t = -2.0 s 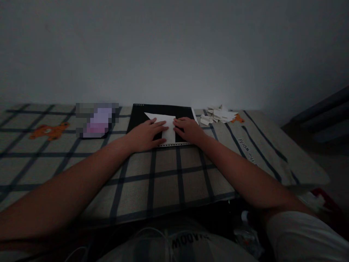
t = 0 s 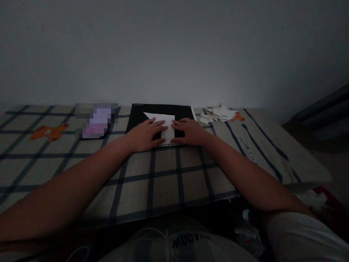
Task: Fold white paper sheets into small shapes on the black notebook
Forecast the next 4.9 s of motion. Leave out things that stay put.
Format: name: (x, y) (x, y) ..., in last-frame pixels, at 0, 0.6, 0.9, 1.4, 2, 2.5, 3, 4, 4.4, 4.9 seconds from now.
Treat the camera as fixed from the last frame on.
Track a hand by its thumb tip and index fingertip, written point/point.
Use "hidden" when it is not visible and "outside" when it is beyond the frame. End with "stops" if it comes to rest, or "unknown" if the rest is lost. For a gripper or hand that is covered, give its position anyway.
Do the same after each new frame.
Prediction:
right hand: (171, 140)/(170, 125) (171, 135)/(170, 121) (170, 143)/(170, 122) (170, 134)/(170, 121) (173, 135)/(173, 136) (174, 129)/(173, 130) (176, 120)/(174, 121) (175, 134)/(175, 136) (176, 123)/(176, 125) (176, 116)/(176, 119)

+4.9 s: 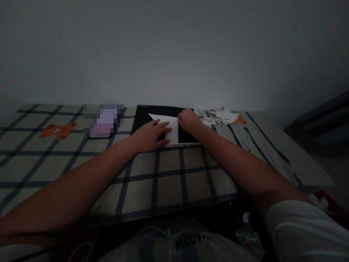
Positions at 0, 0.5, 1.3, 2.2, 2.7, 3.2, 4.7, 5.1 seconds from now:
white paper sheet folded into a triangle: (168, 126) (168, 126) (166, 124) (169, 124) (169, 127) (170, 128) (175, 138) (178, 140)
left hand: (169, 142)/(170, 129) (169, 141)/(170, 129) (169, 139)/(170, 122) (164, 132)/(163, 128) (165, 133)/(164, 128) (165, 134)/(167, 126) (171, 144)/(174, 135) (171, 144)/(173, 133)
right hand: (180, 118)/(179, 120) (178, 137)/(177, 139) (169, 144)/(169, 130) (184, 126)/(178, 119) (184, 130)/(178, 123) (180, 128)/(175, 120) (176, 130)/(178, 133) (178, 128)/(178, 129)

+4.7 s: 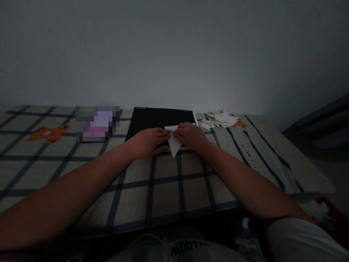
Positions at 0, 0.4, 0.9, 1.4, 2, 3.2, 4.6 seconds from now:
right hand: (174, 133)/(176, 136) (176, 131)/(176, 132) (176, 127)/(176, 131) (176, 125)/(177, 128) (176, 125)/(178, 128) (176, 126)/(179, 130) (177, 127)/(179, 131)

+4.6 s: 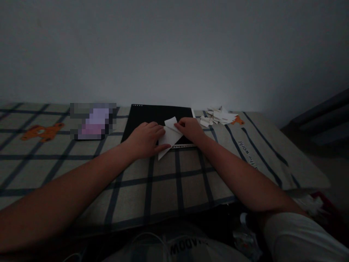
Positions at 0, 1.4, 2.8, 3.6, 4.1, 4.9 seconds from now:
white paper sheet folded into a triangle: (167, 140) (164, 138) (162, 138) (162, 136) (161, 135) (157, 131)
narrow white paper strip: (171, 123) (170, 120) (168, 118) (175, 119) (167, 116) (172, 121)
left hand: (169, 146)/(164, 135) (168, 143)/(164, 134) (166, 138)/(167, 132) (166, 141)/(170, 131) (163, 139)/(165, 132) (168, 143)/(170, 131)

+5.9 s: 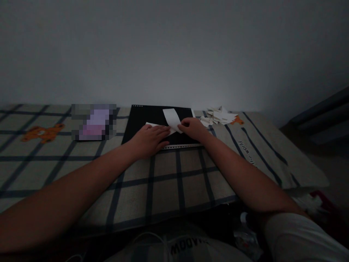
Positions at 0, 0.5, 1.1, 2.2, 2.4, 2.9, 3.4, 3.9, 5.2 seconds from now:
white paper sheet folded into a triangle: (155, 130) (154, 130) (153, 130) (145, 129) (145, 129) (144, 129) (140, 126) stops
narrow white paper strip: (173, 119) (170, 120) (171, 119) (169, 119) (173, 117) (174, 117) (172, 116) (168, 126) (162, 127)
left hand: (168, 141)/(171, 132) (168, 140)/(169, 134) (168, 140)/(170, 134) (169, 142)/(168, 131) (169, 143)/(169, 131) (170, 146)/(172, 132) (166, 142)/(167, 127) (162, 136)/(166, 126) (164, 130)/(158, 113)
right hand: (179, 125)/(180, 130) (178, 124)/(179, 129) (180, 124)/(181, 128) (179, 124)/(180, 128) (181, 124)/(182, 127) (183, 123)/(184, 127) (185, 120)/(185, 121) (177, 130)/(176, 128) (171, 129)/(169, 131)

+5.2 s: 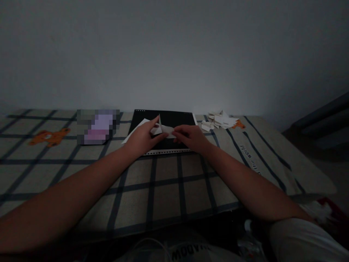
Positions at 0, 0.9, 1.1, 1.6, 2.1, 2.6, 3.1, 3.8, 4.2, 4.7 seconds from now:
narrow white paper strip: (164, 131) (166, 134) (166, 135) (166, 135) (166, 135) (173, 136) (174, 138) stops
left hand: (166, 134)/(160, 118) (166, 135)/(162, 118) (166, 135)/(162, 118) (166, 135)/(162, 117) (167, 136)/(163, 118) (165, 142)/(170, 133) (164, 140)/(169, 140) (162, 143)/(168, 146) (168, 141)/(165, 144) (168, 144)/(166, 143)
right hand: (173, 133)/(170, 135) (172, 131)/(173, 132) (172, 132)/(173, 134) (172, 132)/(172, 134) (173, 130)/(175, 136) (178, 128)/(177, 131) (177, 129)/(177, 133) (178, 133)/(177, 136) stops

